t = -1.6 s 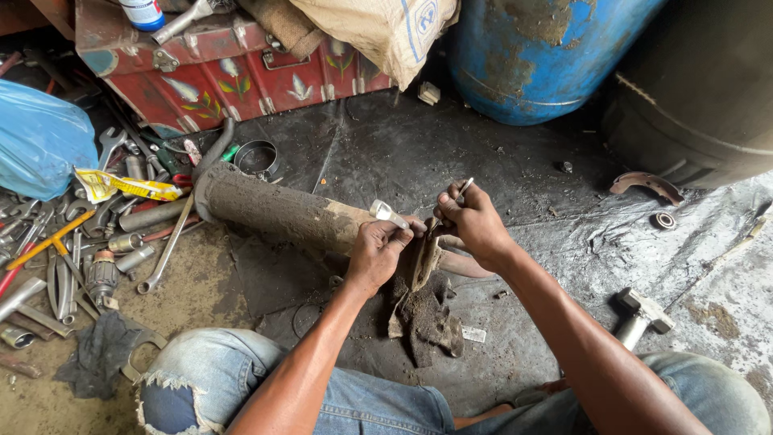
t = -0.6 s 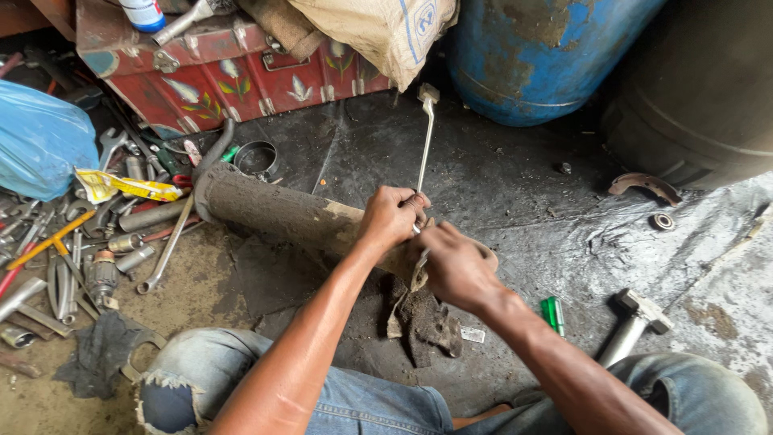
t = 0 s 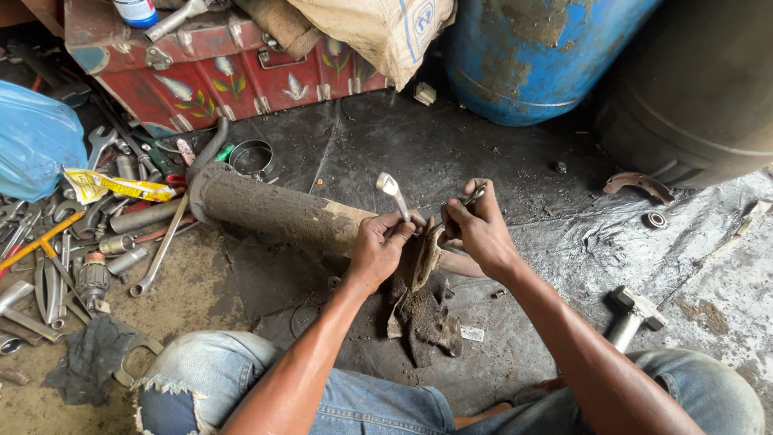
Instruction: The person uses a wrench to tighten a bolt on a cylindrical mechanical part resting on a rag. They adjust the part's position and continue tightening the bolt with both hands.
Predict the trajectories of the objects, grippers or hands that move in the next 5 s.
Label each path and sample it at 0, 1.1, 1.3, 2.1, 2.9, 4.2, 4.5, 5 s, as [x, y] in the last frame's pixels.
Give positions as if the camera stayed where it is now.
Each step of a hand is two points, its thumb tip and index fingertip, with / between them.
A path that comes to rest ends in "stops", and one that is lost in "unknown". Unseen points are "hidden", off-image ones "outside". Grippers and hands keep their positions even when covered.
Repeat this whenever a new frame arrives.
long silver ring wrench: [402, 208] [431, 170] [439, 166] [406, 207] [437, 171] [405, 212] [406, 199] [408, 192]
small steel spanner: [460, 207] [440, 227] [443, 223] [457, 207] hidden [449, 207] [449, 205] [463, 197]
left hand: [414, 226]/[424, 221] [432, 201]/[427, 213] [424, 202]/[422, 204] [416, 227]/[425, 224] [433, 198]/[428, 212] [417, 228]/[425, 221] [411, 225]/[416, 223] [410, 219]/[418, 216]
right hand: [453, 195]/[461, 191] [437, 231]/[433, 228] [433, 247]/[434, 239] [452, 196]/[459, 199] [428, 251]/[422, 248] [439, 196]/[449, 200] [438, 205]/[442, 205] [458, 186]/[464, 190]

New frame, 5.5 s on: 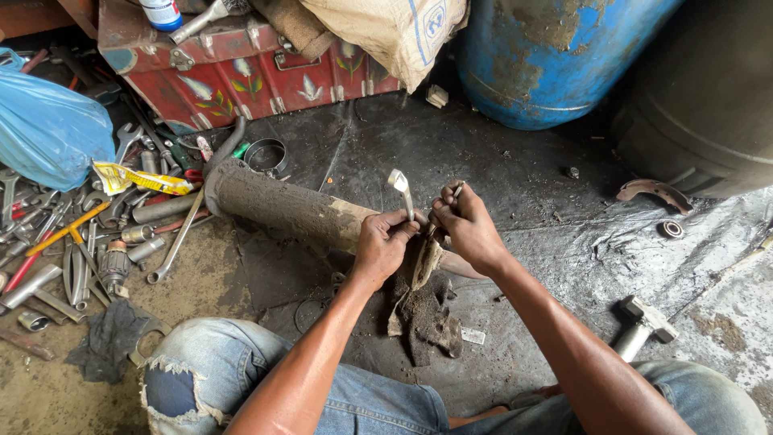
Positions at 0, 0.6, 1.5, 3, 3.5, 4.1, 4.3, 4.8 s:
long silver ring wrench: [408, 205] [416, 178] [439, 189] [395, 213] [401, 197] [421, 174] [434, 185] [433, 202]
small steel spanner: [447, 207] [438, 215] [487, 221] [463, 207] [450, 210] [440, 221] [452, 221] [480, 219]
left hand: [416, 225]/[426, 222] [412, 215]/[421, 210] [418, 207]/[428, 192] [415, 229]/[417, 219] [418, 221]/[422, 211] [424, 207]/[426, 212] [436, 202]/[425, 209] [429, 218]/[426, 220]
right hand: [438, 203]/[447, 206] [433, 229]/[431, 228] [483, 217]/[493, 217] [456, 201]/[466, 204] [436, 211]/[446, 217] [436, 236]/[430, 232] [425, 273]/[395, 266] [467, 215]/[480, 217]

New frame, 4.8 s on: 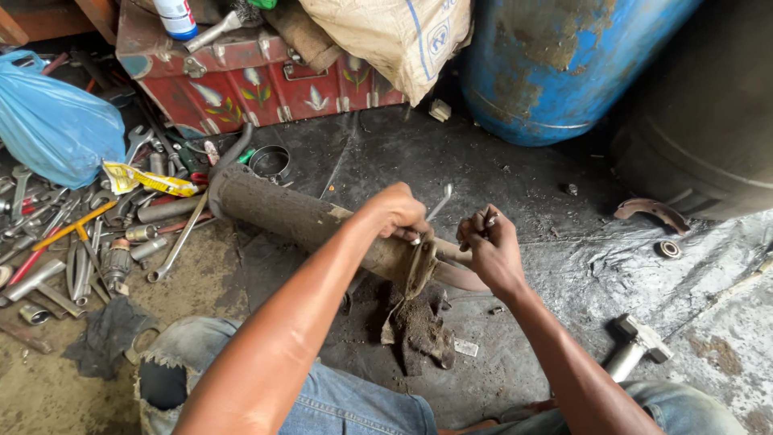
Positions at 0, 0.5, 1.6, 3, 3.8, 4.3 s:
long silver ring wrench: [432, 214] [416, 180] [384, 258] [368, 267] [376, 261] [388, 226]
small steel spanner: [478, 232] [475, 232] [456, 224] [456, 226] [450, 223] [467, 232]
left hand: [428, 229]/[425, 231] [418, 229]/[424, 216] [413, 248]/[416, 244] [400, 231]/[405, 255] [404, 224]/[405, 254] [412, 212]/[405, 243]
right hand: [466, 227]/[478, 230] [462, 222]/[476, 229] [449, 209]/[460, 219] [450, 216]/[460, 222] [439, 220]/[450, 222] [457, 224]/[461, 228]

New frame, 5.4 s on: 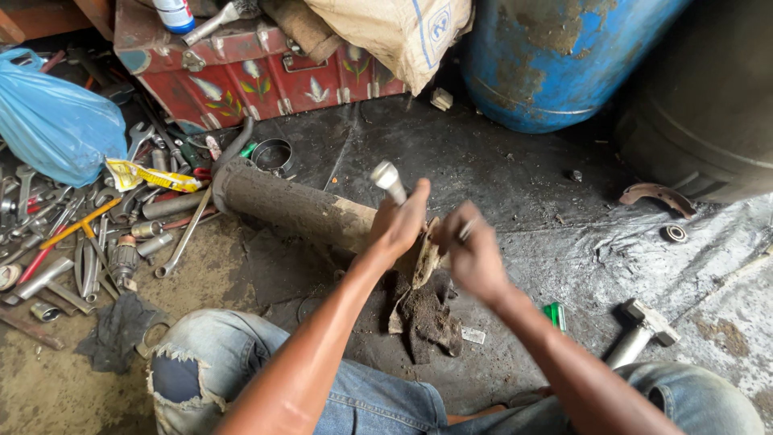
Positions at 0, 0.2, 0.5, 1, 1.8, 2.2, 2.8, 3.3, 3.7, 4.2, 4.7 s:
long silver ring wrench: [400, 201] [379, 243] [378, 249] [400, 194] [377, 262] [385, 237] [379, 238] [389, 227] [395, 165] [424, 206] [422, 205]
small steel spanner: [463, 233] [468, 210] [460, 213] [461, 214] [464, 216] [457, 232] [475, 213] [463, 228] [474, 230] [454, 240] [451, 240]
left hand: [421, 185]/[415, 220] [411, 209]/[415, 235] [412, 215]/[417, 239] [420, 179]/[418, 214] [410, 223]/[422, 239] [411, 205]/[414, 237] [406, 207]/[412, 235] [416, 200]/[415, 232] [408, 159]/[415, 197] [413, 235]/[418, 227] [412, 234]/[415, 226]
right hand: [451, 238]/[449, 234] [466, 192]/[474, 204] [454, 202]/[462, 213] [440, 277]/[424, 276] [459, 201]/[461, 212] [438, 235]/[444, 239] [473, 197]/[478, 204] [445, 221]/[455, 231] [462, 222]/[464, 223] [439, 236]/[442, 235] [435, 238]/[438, 232]

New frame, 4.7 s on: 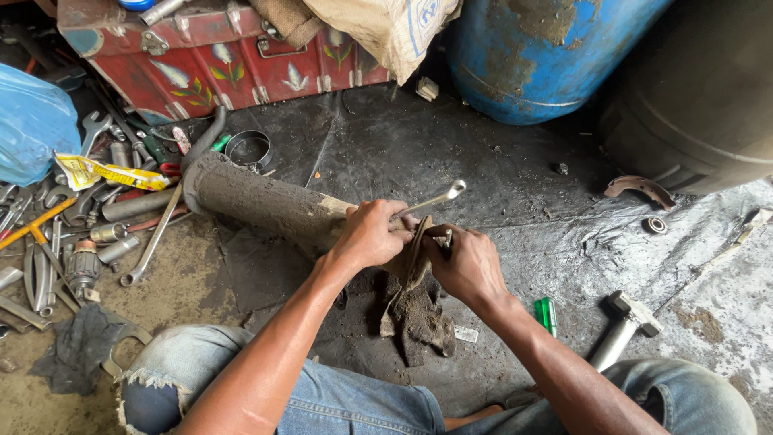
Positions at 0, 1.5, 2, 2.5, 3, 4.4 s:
long silver ring wrench: [417, 207] [395, 224] [392, 220] [388, 221] [386, 221] [430, 240]
small steel spanner: [448, 243] [461, 254] [476, 247] [478, 243] [476, 236] [462, 257]
left hand: [406, 237]/[409, 228] [423, 254]/[424, 247] [422, 252]/[424, 239] [421, 237]/[422, 230] [423, 243]/[424, 229] [425, 243]/[428, 248]
right hand: [432, 242]/[434, 235] [440, 260]/[443, 244] [441, 255]/[441, 245] [437, 242]/[439, 229] [441, 232]/[439, 239] [454, 233]/[439, 251]

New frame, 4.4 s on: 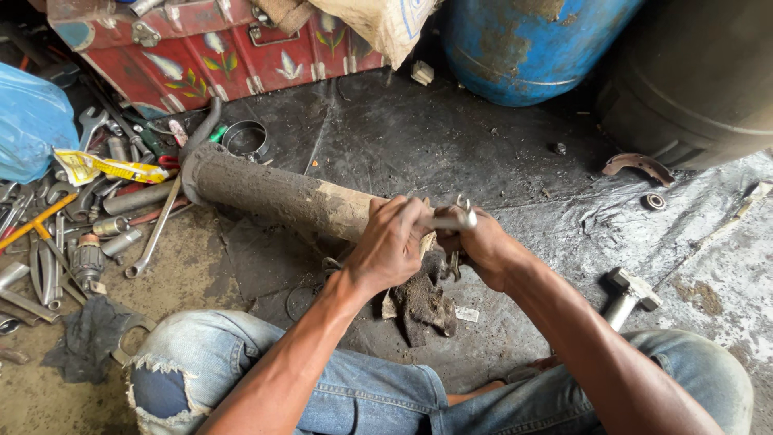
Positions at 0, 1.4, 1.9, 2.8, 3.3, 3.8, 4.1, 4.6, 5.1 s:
long silver ring wrench: [425, 221] [349, 203] [367, 200] [372, 183] [375, 178] stops
small steel spanner: [458, 237] [507, 200] [482, 223] [449, 232] [447, 232] [458, 216] [450, 206] [451, 200] [456, 200]
rusty cylindrical muffler with flange: [329, 209] [352, 183] [344, 179] stops
left hand: [421, 224]/[423, 229] [347, 190]/[361, 194] [364, 192]/[366, 187] [394, 188]/[399, 190] [398, 184]/[400, 188] [395, 181]/[398, 192] [395, 188]/[401, 190] [420, 194]/[405, 193] [403, 199]/[413, 190]
right hand: [449, 214]/[434, 232] [485, 207]/[500, 188] [474, 216]/[461, 214] [449, 216]/[445, 233] [452, 215]/[449, 229] [455, 202]/[450, 212] [455, 198]/[441, 185] [433, 189]/[428, 211] [442, 209]/[439, 217]

